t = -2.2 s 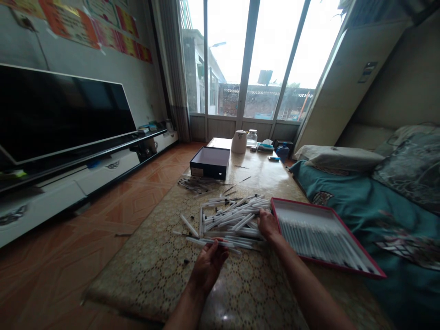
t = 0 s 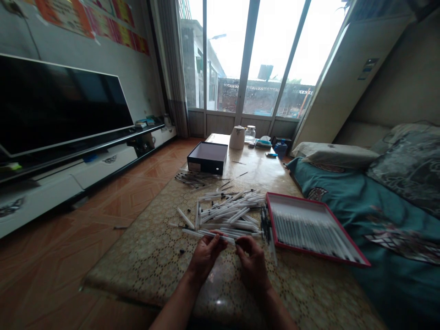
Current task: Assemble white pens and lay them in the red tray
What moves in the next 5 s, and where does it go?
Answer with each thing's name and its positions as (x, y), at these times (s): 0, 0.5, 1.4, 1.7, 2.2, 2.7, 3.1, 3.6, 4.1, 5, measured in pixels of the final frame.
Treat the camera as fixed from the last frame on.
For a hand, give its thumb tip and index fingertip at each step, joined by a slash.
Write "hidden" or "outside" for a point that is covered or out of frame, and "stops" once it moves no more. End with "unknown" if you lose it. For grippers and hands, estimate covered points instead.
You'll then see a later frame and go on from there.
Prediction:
left hand: (220, 237)/(219, 235) (221, 238)/(222, 237) (223, 239)/(223, 238) (222, 239)/(223, 238) (222, 239)/(223, 238) (222, 239)/(223, 238) (221, 238)/(222, 237) (222, 239)/(223, 237) (224, 240)/(226, 239) (204, 216)/(208, 212)
right hand: (236, 247)/(237, 243) (239, 244)/(236, 244) (240, 244)/(238, 255) (239, 244)/(237, 254) (240, 244)/(238, 254) (239, 245)/(236, 251) (239, 244)/(237, 251) (239, 245)/(236, 251) (240, 243)/(237, 254) (240, 244)/(236, 239)

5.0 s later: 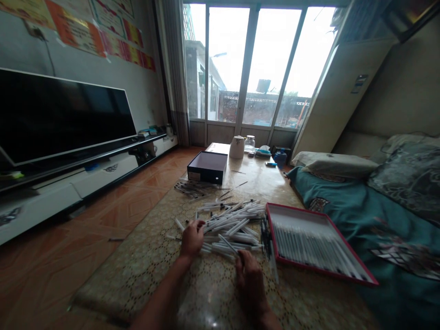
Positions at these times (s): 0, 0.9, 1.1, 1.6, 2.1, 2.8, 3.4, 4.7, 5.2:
white pen: (230, 247) (226, 248) (221, 252) (219, 255) (221, 258) (228, 271) (310, 246) hidden hidden
white pen: hidden hidden hidden hidden hidden (224, 253) (224, 253) (223, 255) (209, 250)
left hand: (203, 228)/(207, 224) (200, 238)/(198, 237) (205, 248)/(203, 248) (207, 251)/(206, 249) (210, 259)/(210, 265) (213, 273)/(216, 280) (220, 259)/(221, 253) (213, 258)/(219, 251) (213, 254)/(215, 251)
right hand: (240, 259)/(235, 253) (238, 262)/(230, 252) (237, 265)/(229, 257) (235, 267)/(228, 261) (234, 266)/(232, 269) (239, 275)/(242, 286) (307, 241)/(306, 246) (236, 259)/(233, 261) (255, 258)/(251, 257)

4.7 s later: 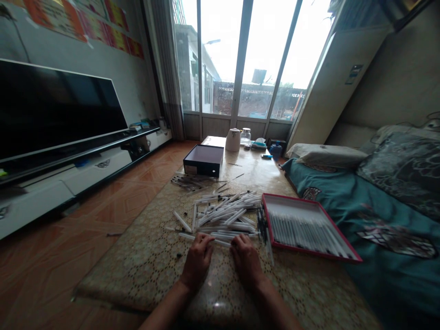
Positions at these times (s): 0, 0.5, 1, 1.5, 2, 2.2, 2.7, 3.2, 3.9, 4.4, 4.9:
white pen: (221, 243) (207, 239) (207, 238) (212, 240) (215, 245) (217, 245) (216, 241) (210, 238) stops
thin pen refill: hidden (246, 242) (252, 237) (261, 235) (246, 241) (238, 241) hidden hidden hidden hidden hidden
left hand: (212, 246)/(217, 240) (211, 242)/(213, 239) (213, 239)/(210, 238) (214, 242)/(212, 241) (216, 246)/(215, 246) (216, 246)/(215, 245) (213, 243)/(213, 241) (208, 239)/(207, 235) (206, 238)/(206, 234) (208, 237)/(206, 234) (210, 237)/(207, 235)
right hand: (234, 246)/(231, 248) (251, 244)/(248, 243) (255, 247)/(249, 246) (250, 239)/(250, 242) (237, 245)/(236, 244) (235, 246)/(234, 244) (249, 243)/(246, 243) (269, 216)/(266, 212) (263, 209)/(261, 206) (263, 226)/(258, 221) (259, 227)/(261, 228)

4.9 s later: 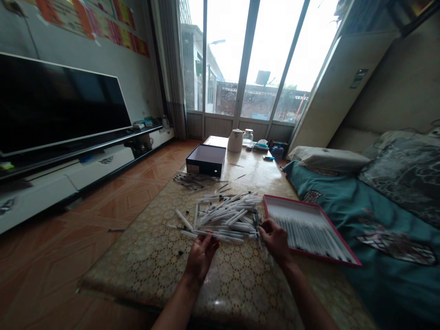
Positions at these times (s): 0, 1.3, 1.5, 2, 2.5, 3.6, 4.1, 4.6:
white pen: (212, 236) (220, 238) stops
left hand: (212, 235)/(209, 233) (218, 238)/(217, 235) stops
right hand: (260, 227)/(262, 229) (233, 243)/(232, 240) (233, 242)/(232, 244) (233, 242)/(231, 244) (234, 243)/(231, 252) (234, 242)/(231, 249) (235, 242)/(231, 252) (235, 243)/(230, 248)

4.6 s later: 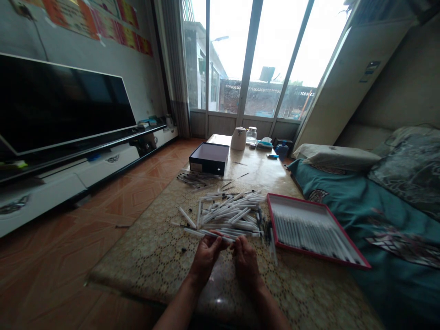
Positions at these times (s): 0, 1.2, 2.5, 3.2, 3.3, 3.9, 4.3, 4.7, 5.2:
white pen: (224, 238) (239, 227) (230, 244) (234, 253) (235, 255) (241, 263) (236, 252) (234, 251) (266, 241)
left hand: (222, 239)/(221, 236) (220, 201)/(220, 201) (219, 238)/(219, 238) (222, 254)/(221, 260) (223, 255)/(222, 262) (228, 263)/(229, 271) (230, 248)/(229, 254) (226, 242)/(228, 247) (224, 239)/(223, 234)
right hand: (238, 241)/(233, 247) (242, 240)/(239, 235) (240, 251)/(240, 255) (244, 256)/(246, 261) (246, 257)/(248, 264) (247, 262)/(253, 281) (245, 258)/(247, 260) (241, 258)/(242, 265) (265, 240)/(260, 244)

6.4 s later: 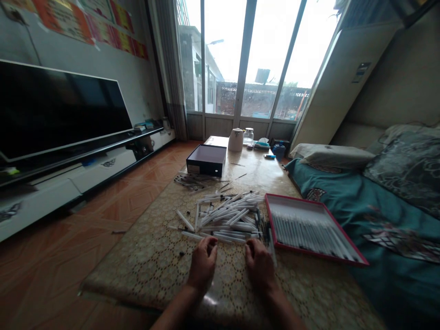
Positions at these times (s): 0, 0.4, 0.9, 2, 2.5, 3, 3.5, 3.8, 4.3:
white pen: (230, 239) (232, 238) (210, 225) (210, 236) (220, 238) (216, 237) (216, 237) (216, 238) (221, 239)
thin pen refill: hidden hidden hidden (248, 240) (238, 236) hidden hidden hidden hidden
left hand: (217, 245)/(219, 243) (220, 240)/(226, 238) (214, 228)/(213, 224) (210, 236)/(209, 235) (216, 240)/(215, 238) (215, 241)/(213, 236) (215, 240)/(213, 236) (216, 240)/(214, 237) (221, 241)/(219, 237)
right hand: (248, 244)/(246, 246) (254, 243)/(251, 242) (258, 234)/(254, 230) (253, 247)/(249, 246) (244, 242)/(239, 233) (266, 216)/(264, 218) (264, 215)/(261, 217) (260, 216)/(259, 216) (238, 244)/(239, 241)

